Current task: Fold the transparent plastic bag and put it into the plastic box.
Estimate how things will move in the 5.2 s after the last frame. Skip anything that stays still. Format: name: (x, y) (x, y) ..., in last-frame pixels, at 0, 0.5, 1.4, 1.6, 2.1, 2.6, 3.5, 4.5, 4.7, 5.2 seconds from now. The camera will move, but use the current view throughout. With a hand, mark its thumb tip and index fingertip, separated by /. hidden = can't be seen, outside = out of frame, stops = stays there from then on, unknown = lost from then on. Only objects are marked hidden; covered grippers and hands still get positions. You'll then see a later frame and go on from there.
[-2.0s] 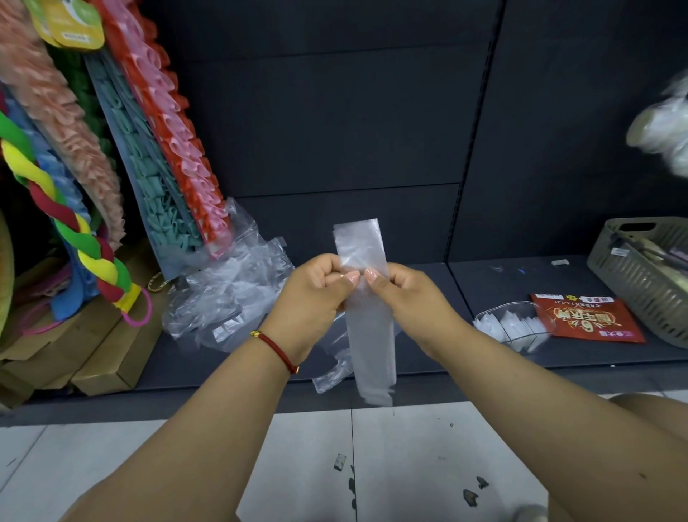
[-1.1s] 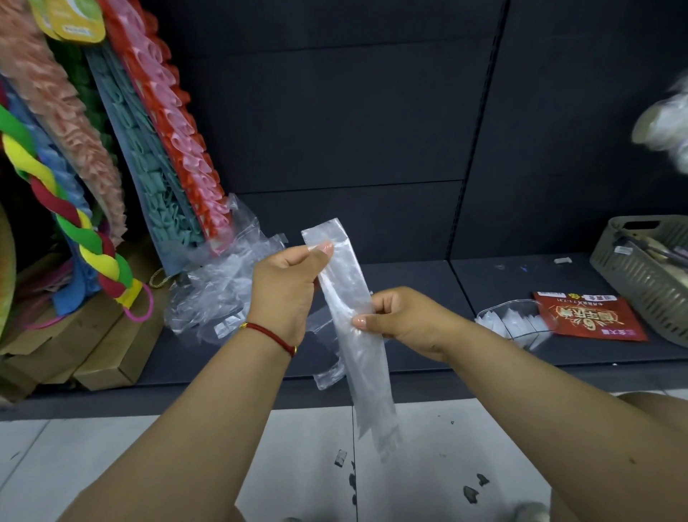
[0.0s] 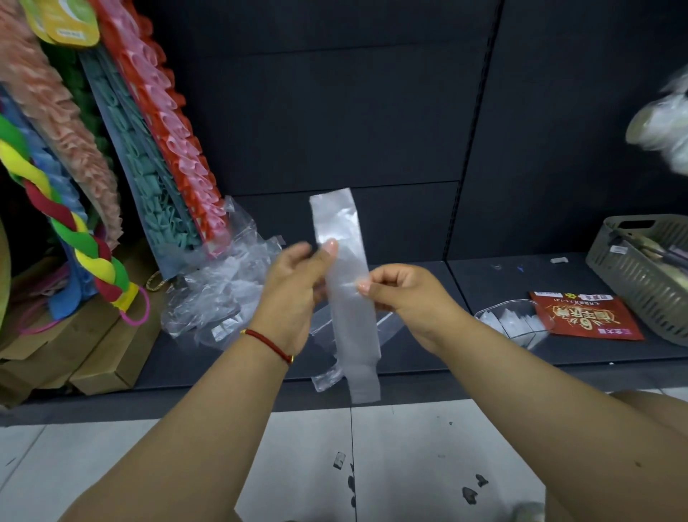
transparent plastic bag: (348, 294) (372, 321) (372, 315) (373, 316) (372, 308) (351, 269) (374, 271) (386, 253) (385, 259) (411, 279)
left hand: (336, 241)/(330, 243) (355, 283)/(361, 282) (329, 245)/(366, 262) (361, 277)/(369, 262) (359, 282)/(350, 259) (351, 276)/(351, 285) (380, 287)/(366, 300) (378, 268)/(383, 271) (372, 260)/(381, 258) (396, 254)/(398, 264)
right hand: (356, 288)/(357, 293) (376, 269)/(393, 255) (375, 275)/(389, 260) (374, 276)/(389, 260) (370, 287)/(374, 271) (386, 246)/(370, 294) (373, 289)/(375, 242) (394, 262)/(401, 267) (394, 269)/(404, 273) (420, 245)/(421, 273)

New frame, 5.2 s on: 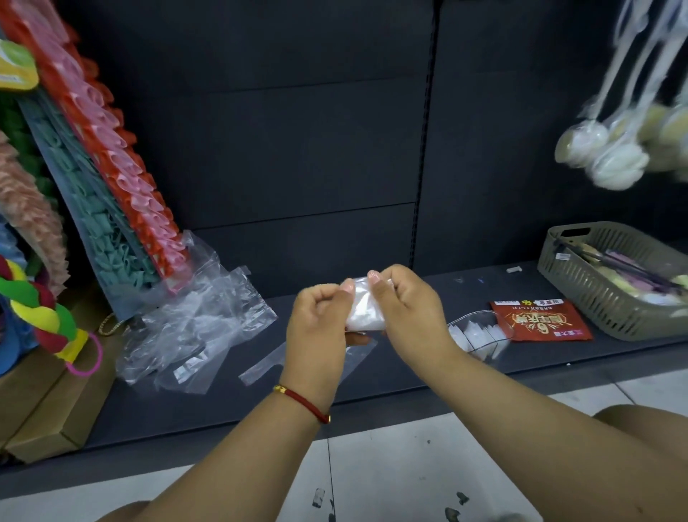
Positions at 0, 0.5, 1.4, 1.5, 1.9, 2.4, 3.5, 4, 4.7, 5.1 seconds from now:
transparent plastic bag: (364, 306) (441, 311) (518, 291) (518, 298) (510, 314) (508, 314) (494, 336) hidden hidden hidden
transparent plastic bag: (350, 355) (350, 355) (350, 355) (350, 355) (350, 355) (350, 355) (350, 355) (350, 355) (347, 344) (341, 337)
left hand: (348, 282)/(352, 292) (422, 268)/(426, 309) (467, 288)/(458, 275) (468, 304)/(455, 288) (482, 342)/(470, 315) (504, 351)/(499, 328) (489, 343)/(459, 312) (442, 344)/(416, 322) (343, 334)/(350, 360) (297, 267)/(321, 295)
right hand: (371, 272)/(375, 298) (444, 280)/(443, 306) (536, 294)/(538, 295) (542, 301)/(536, 305) (528, 314)/(526, 322) (524, 314)/(520, 318) (508, 336)/(506, 339) (462, 313)/(467, 312) (378, 367)/(383, 331) (380, 318)/(382, 320)

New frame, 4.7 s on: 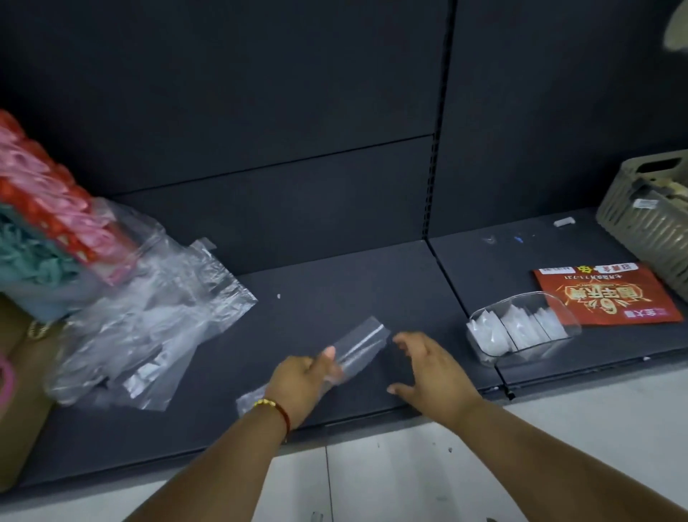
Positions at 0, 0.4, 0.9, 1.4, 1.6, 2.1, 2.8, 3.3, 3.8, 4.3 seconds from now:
transparent plastic bag: (339, 361) (324, 363) (351, 365) (335, 386) (341, 388) (279, 360) (267, 368) (274, 366) (260, 348) (250, 357)
left hand: (333, 343)/(344, 380) (235, 266)/(285, 306) (196, 392)/(203, 355) (117, 470)/(176, 368) (165, 470)/(236, 395) (102, 419)/(100, 381) (76, 411)/(69, 425) outside outside (71, 448)/(76, 438)
right hand: (384, 385)/(391, 330) (384, 344)/(388, 345) (396, 344)/(353, 328) (366, 404)/(372, 409) (357, 438)/(388, 388) (372, 321)/(355, 248) (371, 313)/(361, 323) (368, 277)/(378, 303) (337, 343)/(364, 242) (369, 305)/(348, 306)

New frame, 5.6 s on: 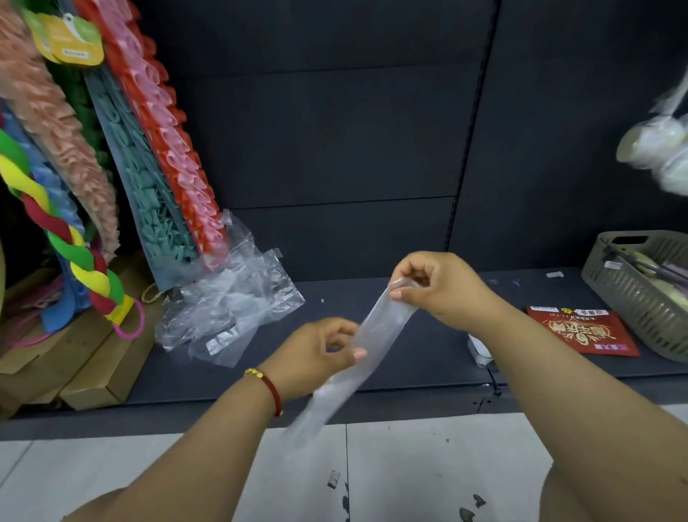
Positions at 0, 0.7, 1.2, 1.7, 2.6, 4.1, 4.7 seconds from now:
transparent plastic bag: (357, 361) (352, 350) (362, 341) (363, 331) (362, 332) (380, 365) (380, 372)
left hand: (363, 354)/(365, 342) (333, 287)/(335, 299) (339, 289)/(345, 300) (354, 308)/(358, 316) (347, 300)/(354, 317) (352, 305)/(375, 297) (357, 315)/(364, 302)
right hand: (390, 291)/(393, 289) (347, 332)/(361, 341) (353, 329)/(368, 340) (365, 307)/(363, 316) (358, 317)/(359, 321) (376, 309)/(388, 287) (371, 308)/(385, 289)

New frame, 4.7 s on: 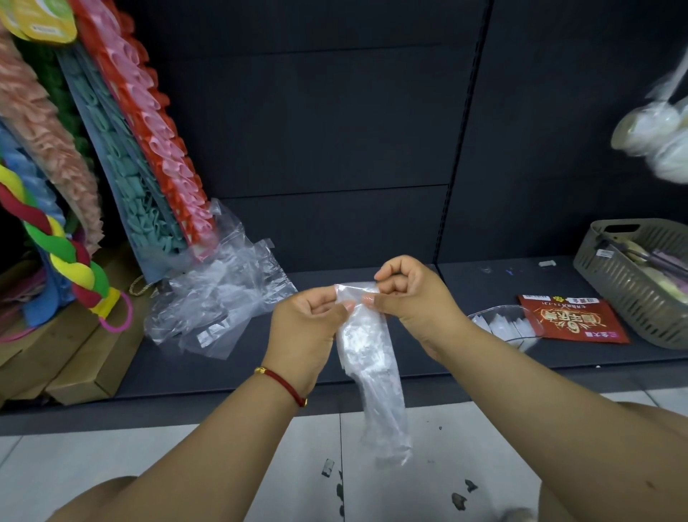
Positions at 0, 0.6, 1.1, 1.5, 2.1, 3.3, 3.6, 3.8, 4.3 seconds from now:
transparent plastic bag: (372, 364) (391, 353) (345, 316) (346, 295) (359, 299) (436, 284) (485, 269) (505, 286) (552, 294)
left hand: (349, 306)/(356, 292) (375, 336)/(373, 330) (328, 299)/(334, 299) (336, 302)/(340, 314) (348, 311)/(350, 316) (418, 274)/(430, 291) (469, 282)/(488, 292) (508, 280)/(512, 290) (548, 286)/(555, 278)
right hand: (363, 299)/(377, 279) (374, 274)/(380, 288) (357, 344)/(364, 342) (373, 329)/(356, 325) (365, 308)/(367, 306) (438, 288)/(446, 300) (501, 281)/(501, 292) (520, 299)/(520, 308) (557, 273)/(563, 290)

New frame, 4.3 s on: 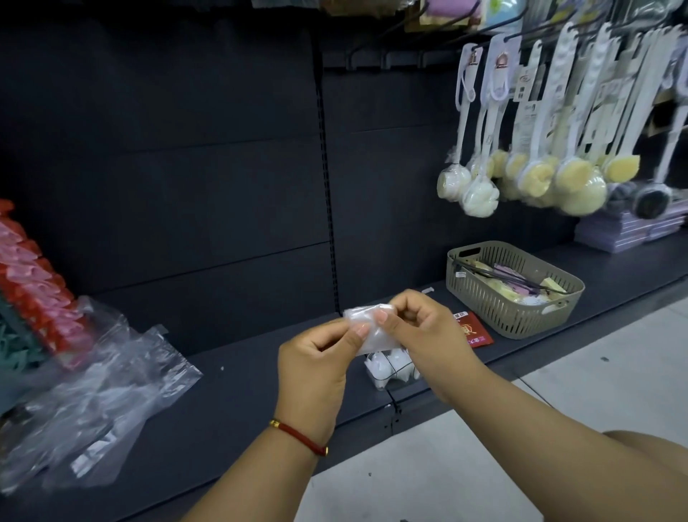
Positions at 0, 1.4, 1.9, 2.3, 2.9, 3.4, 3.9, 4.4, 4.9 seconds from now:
transparent plastic bag: (372, 328) (378, 356) (427, 333) (415, 344) (414, 355) hidden hidden hidden hidden
crumpled transparent plastic bags: (97, 400) (97, 400) (97, 400) (97, 400) (97, 400) (97, 400) (97, 400) (97, 400) (138, 409)
left hand: (365, 323)/(370, 316) (374, 332)/(373, 345) (387, 352)/(376, 343) (404, 378)/(389, 348) (406, 387)/(392, 351) (396, 377)/(378, 344) (268, 417)/(245, 397) (145, 431)/(104, 422) (154, 411)/(127, 412)
right hand: (373, 311)/(382, 323) (380, 339)/(382, 347) (435, 329)/(434, 330) (424, 339)/(427, 345) (416, 350)/(423, 349) (411, 338)/(423, 338) (294, 416)/(304, 396) (215, 452)/(224, 427) (204, 451)/(210, 425)

